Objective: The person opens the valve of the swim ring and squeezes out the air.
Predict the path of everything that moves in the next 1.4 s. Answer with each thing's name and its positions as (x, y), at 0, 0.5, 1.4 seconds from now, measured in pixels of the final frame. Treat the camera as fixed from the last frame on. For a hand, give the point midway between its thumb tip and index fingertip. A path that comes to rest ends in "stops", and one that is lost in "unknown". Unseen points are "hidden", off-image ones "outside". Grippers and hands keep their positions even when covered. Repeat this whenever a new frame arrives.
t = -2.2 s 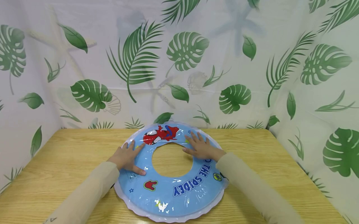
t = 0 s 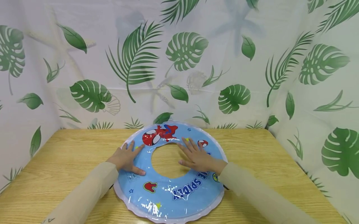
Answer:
right hand: (184, 149) (189, 138) (194, 140)

